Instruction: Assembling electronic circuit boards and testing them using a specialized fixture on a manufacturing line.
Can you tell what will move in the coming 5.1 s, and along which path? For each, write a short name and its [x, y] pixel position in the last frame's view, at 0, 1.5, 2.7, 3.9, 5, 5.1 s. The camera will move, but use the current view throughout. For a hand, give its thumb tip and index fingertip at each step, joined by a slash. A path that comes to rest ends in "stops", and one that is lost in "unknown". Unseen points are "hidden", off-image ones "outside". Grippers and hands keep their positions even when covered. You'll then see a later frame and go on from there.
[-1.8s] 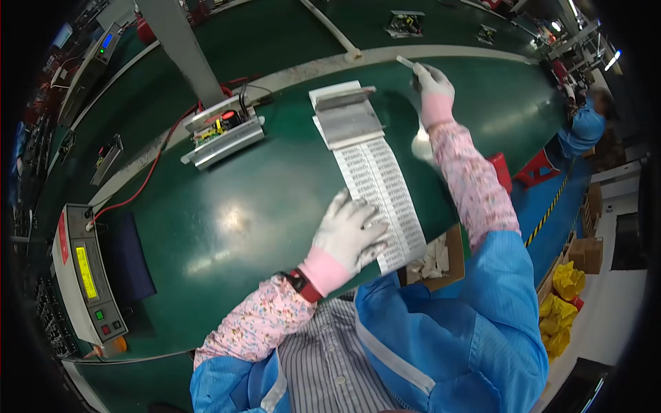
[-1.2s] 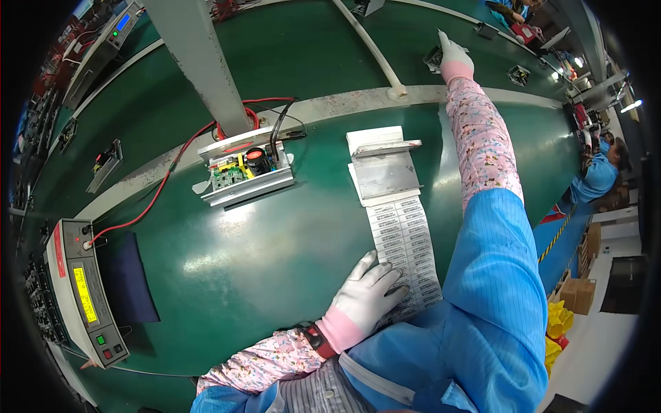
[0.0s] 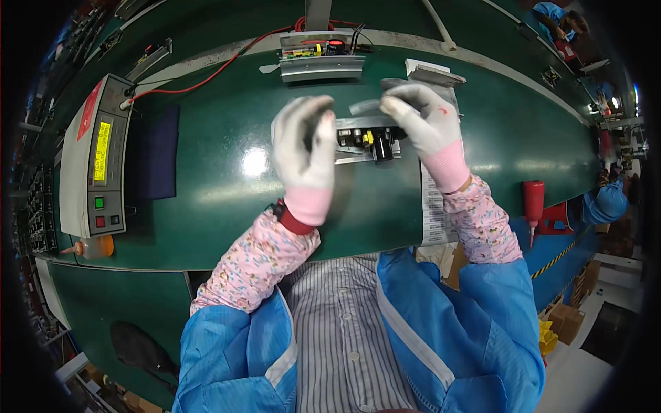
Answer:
green circuit board in aluminium chassis: [366, 140] [357, 142] [361, 116] [365, 125] stops
red glue squeeze bottle: [533, 201] [533, 201] [534, 195] [444, 174] [469, 180] [463, 178]
small white barcode label: [366, 106] [362, 124] hidden hidden hidden hidden
left hand: [329, 119]/[327, 101] [353, 128]/[346, 116] [354, 148]/[354, 123] [372, 161]/[368, 134] [357, 145]/[367, 129] [361, 146]/[366, 128]
right hand: [387, 107]/[385, 91] [387, 147]/[376, 122] [523, 196]/[546, 194] [409, 190]/[457, 142] [445, 186]/[480, 155] [442, 186]/[475, 156]

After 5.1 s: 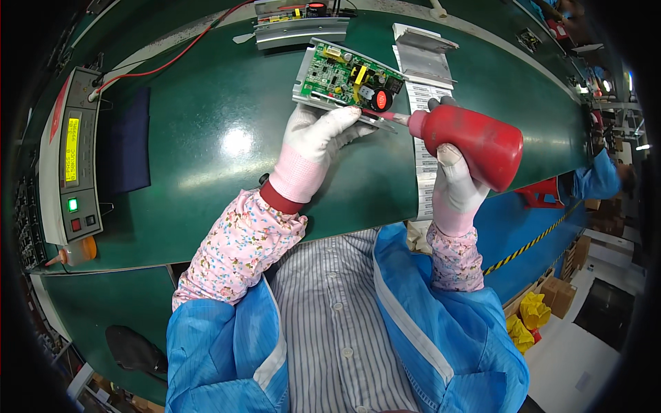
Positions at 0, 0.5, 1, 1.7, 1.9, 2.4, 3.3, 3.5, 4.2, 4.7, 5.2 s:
green circuit board in aluminium chassis: [301, 24] [301, 24] [301, 24] [301, 24] [301, 24] [301, 24] [301, 24] [301, 24] [301, 24] [301, 24] [324, 19]
green circuit board in aluminium chassis: [350, 84] [347, 81] [350, 108] [348, 109] [349, 106] [348, 118] [349, 150] [350, 153] [360, 128] [348, 134] [348, 134]
red glue squeeze bottle: [469, 142] [471, 144] [538, 154] [516, 154] [509, 169] [526, 138] [506, 113] [507, 113] [523, 157] [524, 162] [524, 168]
left hand: [346, 111]/[352, 93] [346, 111]/[347, 84] [353, 157]/[351, 74] [340, 161]/[343, 99] [342, 155]/[352, 102] [318, 110]/[354, 97] [336, 106]/[365, 126] [335, 111]/[359, 127] [338, 97]/[356, 97] [311, 104]/[289, 82] [321, 29]/[317, 5]
right hand: [440, 153]/[474, 121] [450, 150]/[475, 123] [552, 170]/[519, 115] [488, 155]/[522, 128] [476, 157]/[520, 139] [520, 133]/[523, 119] [484, 130]/[497, 102] [487, 126]/[499, 100] [520, 153]/[519, 154] [491, 118]/[511, 102] [333, 9]/[347, 10]

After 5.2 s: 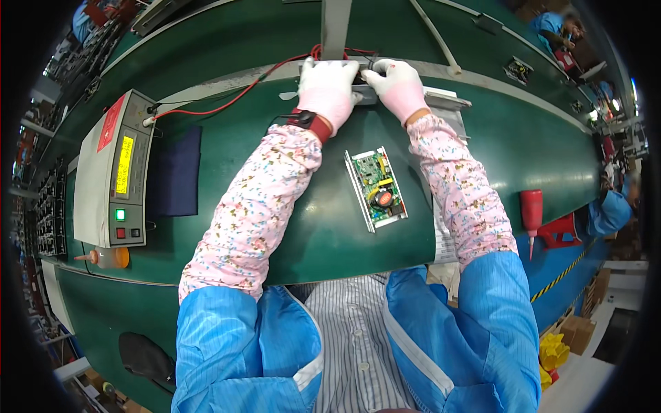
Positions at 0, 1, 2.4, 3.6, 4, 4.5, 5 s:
green circuit board in aluminium chassis: [356, 83] [218, 63] stops
green circuit board in aluminium chassis: [376, 188] [376, 188] [366, 150] [337, 87] stops
black test cable connector: [371, 69] [389, 113] [396, 147] hidden hidden hidden [369, 76]
long white sheet of barcode labels: [442, 229] [442, 229] [442, 229] [442, 229] [442, 229] [442, 229] [449, 201]
left hand: [354, 92]/[351, 69] [284, 72]/[285, 44] [365, 177]/[372, 163] [129, 199]/[106, 193] [125, 213]/[104, 209] [360, 212]/[358, 189] [456, 255]/[450, 257]
right hand: [364, 72]/[375, 73] [384, 115]/[386, 112] [396, 143]/[405, 146] [402, 146]/[400, 136] [408, 147]/[406, 134] [485, 234]/[499, 219] [473, 252]/[474, 234]

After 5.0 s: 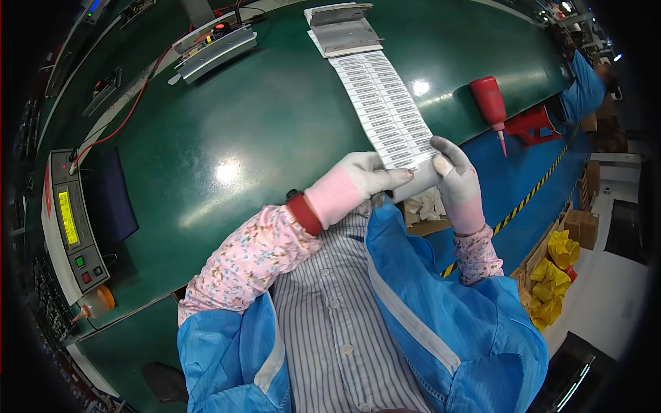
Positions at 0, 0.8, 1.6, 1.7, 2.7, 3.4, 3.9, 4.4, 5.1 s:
green circuit board in aluminium chassis: outside outside outside outside [279, 103] [280, 106] [279, 104] [278, 106] [292, 81]
small white barcode label: hidden [439, 79] outside outside [285, 82] [281, 86] [280, 85] [282, 84] hidden
left hand: [404, 170]/[402, 175] [381, 149]/[365, 142] [381, 154]/[381, 137] [381, 153]/[381, 137] [248, 96]/[250, 88] [252, 99]/[258, 93] [260, 96]/[258, 92] [264, 96]/[261, 92] [260, 91]/[242, 81]
right hand: [430, 163]/[427, 142] [459, 94]/[450, 84] outside outside [297, 69]/[299, 61] [286, 70]/[293, 74] [285, 70]/[292, 76] [299, 84]/[293, 64] [313, 77]/[315, 49]

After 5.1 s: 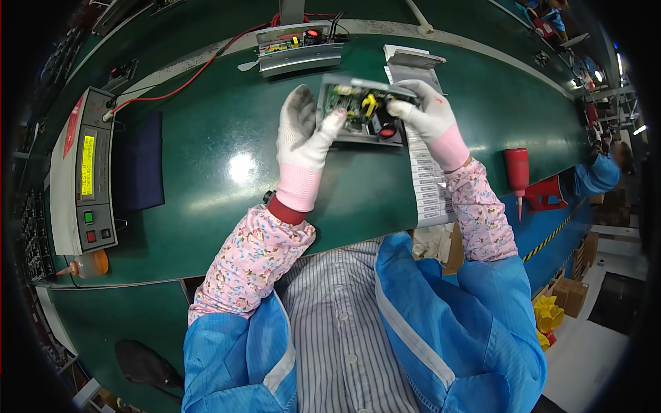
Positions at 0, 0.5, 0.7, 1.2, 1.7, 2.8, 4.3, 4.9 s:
green circuit board in aluminium chassis: [366, 112] [345, 102] [340, 103] [348, 105] [354, 109] [347, 104] [352, 132] [349, 128]
red glue squeeze bottle: [516, 169] [514, 162] [514, 161] [481, 134] [445, 148] [482, 157] [505, 157] [503, 164]
left hand: [336, 112]/[317, 95] [352, 143]/[345, 116] [350, 143]/[343, 115] [356, 147]/[346, 120] [358, 146]/[358, 123] [346, 129]/[350, 113] [367, 177]/[349, 87] [345, 173]/[348, 121]
right hand: [384, 114]/[386, 86] [497, 145]/[523, 131] [504, 169]/[520, 166] [466, 147]/[475, 101] [402, 169]/[451, 113] [459, 164]/[484, 131] [477, 164]/[510, 129] [465, 167]/[507, 127]

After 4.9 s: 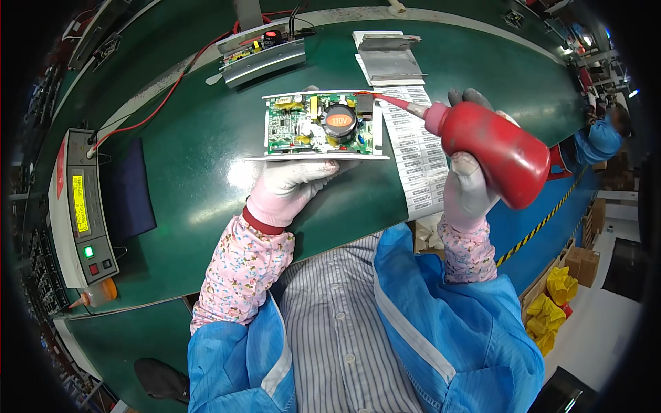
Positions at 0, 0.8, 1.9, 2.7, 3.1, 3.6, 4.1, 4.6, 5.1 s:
green circuit board in aluminium chassis: [261, 55] [261, 55] [261, 55] [261, 55] [261, 55] [274, 42] [174, 46] [150, 60] [150, 60]
green circuit board in aluminium chassis: [323, 126] [315, 150] [333, 165] [323, 147] [320, 152] [320, 152] [320, 152] [326, 151] [302, 113]
red glue squeeze bottle: [492, 149] [484, 101] [471, 88] [513, 138] [514, 145] stops
black test cable connector: [291, 33] [291, 33] [291, 33] [291, 33] [291, 33] [325, 29] [327, 71] [330, 72] [333, 99]
left hand: [324, 174]/[322, 118] [267, 108]/[335, 113] [312, 131]/[343, 142] [301, 141]/[289, 140] [267, 66]/[251, 41] [282, 57]/[274, 30] [180, 57]/[170, 36] [308, 176]/[310, 152] [309, 142]/[304, 133]
right hand: [449, 155]/[494, 105] [474, 115]/[471, 81] [460, 102]/[460, 78] [505, 131]/[521, 117] [319, 40]/[324, 36] [312, 38]/[321, 34] [323, 76]/[326, 75] [326, 76]/[332, 75] [334, 98]/[340, 100]

